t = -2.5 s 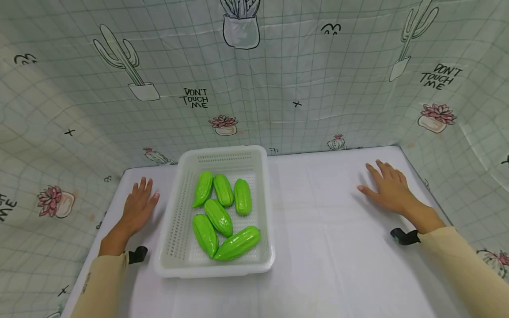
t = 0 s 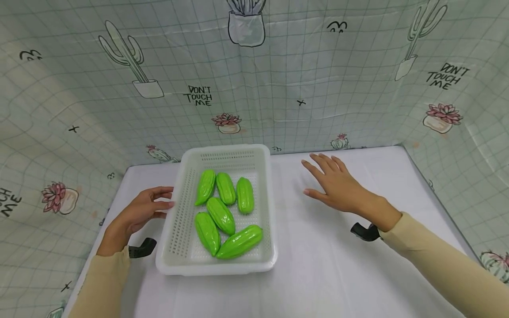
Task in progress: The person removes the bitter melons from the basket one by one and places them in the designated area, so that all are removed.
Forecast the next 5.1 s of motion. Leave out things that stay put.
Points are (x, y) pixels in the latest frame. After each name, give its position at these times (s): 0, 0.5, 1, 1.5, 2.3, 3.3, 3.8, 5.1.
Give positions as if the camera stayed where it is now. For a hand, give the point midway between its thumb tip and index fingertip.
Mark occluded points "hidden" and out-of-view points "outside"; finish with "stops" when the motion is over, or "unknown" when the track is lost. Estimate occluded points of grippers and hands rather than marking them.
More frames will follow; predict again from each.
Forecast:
green bitter melon: (245, 195) (245, 195) (245, 195) (245, 195) (245, 195) (245, 195) (243, 197) (239, 187)
right hand: (305, 176) (286, 174) (265, 176) unknown

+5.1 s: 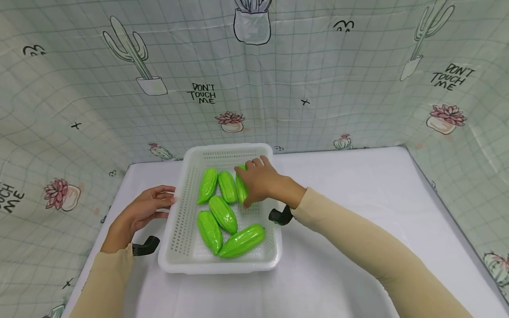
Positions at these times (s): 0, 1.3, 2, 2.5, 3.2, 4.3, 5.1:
green bitter melon: (243, 185) (288, 172) (309, 178) stops
right hand: (241, 187) (285, 176) (307, 180) stops

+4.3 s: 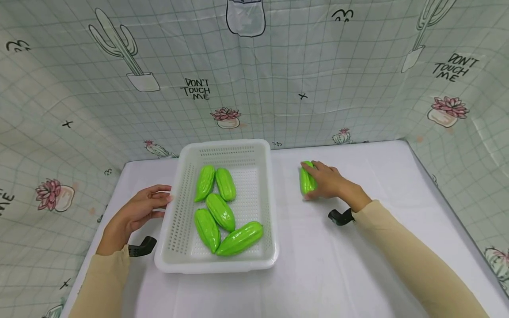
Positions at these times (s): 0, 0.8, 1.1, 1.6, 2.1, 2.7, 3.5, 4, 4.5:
right hand: (304, 179) (304, 179) (303, 179) (298, 174) (282, 179) (254, 199) (234, 228) (236, 241) (241, 250)

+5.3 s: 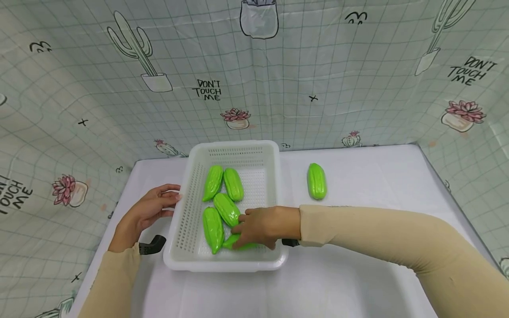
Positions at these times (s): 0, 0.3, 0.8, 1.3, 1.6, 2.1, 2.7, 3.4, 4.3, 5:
green bitter melon: (245, 242) (247, 242) (245, 243) (244, 242) (242, 236) (247, 225) (268, 214) (296, 211) (327, 207) (342, 201)
right hand: (255, 249) (253, 246) (251, 248) (250, 245) (247, 240) (253, 230) (272, 221) (299, 216) (329, 213) (340, 207)

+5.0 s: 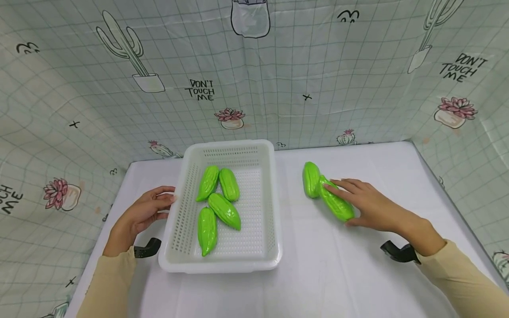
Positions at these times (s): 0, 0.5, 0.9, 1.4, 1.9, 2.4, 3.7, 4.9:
green bitter melon: (337, 200) (340, 190) (338, 185) (334, 182) (333, 179) stops
right hand: (335, 205) (339, 196) (337, 190) (333, 185) (331, 183) (329, 180) (335, 184) (283, 196)

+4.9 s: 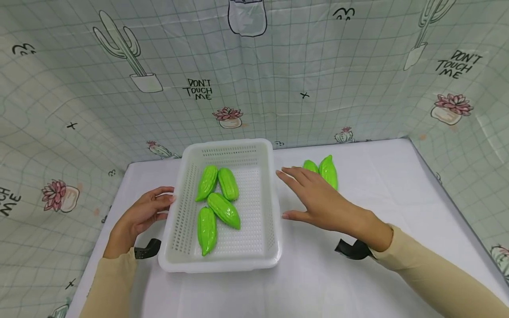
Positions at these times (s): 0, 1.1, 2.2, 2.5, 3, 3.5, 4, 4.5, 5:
green bitter melon: (207, 230) (207, 230) (207, 230) (207, 230) (206, 233) (206, 232) (206, 231) (205, 226) (215, 221)
right hand: (282, 194) (227, 208) (209, 223) (208, 227) (207, 235) (206, 237) (207, 238) (206, 232) (216, 226)

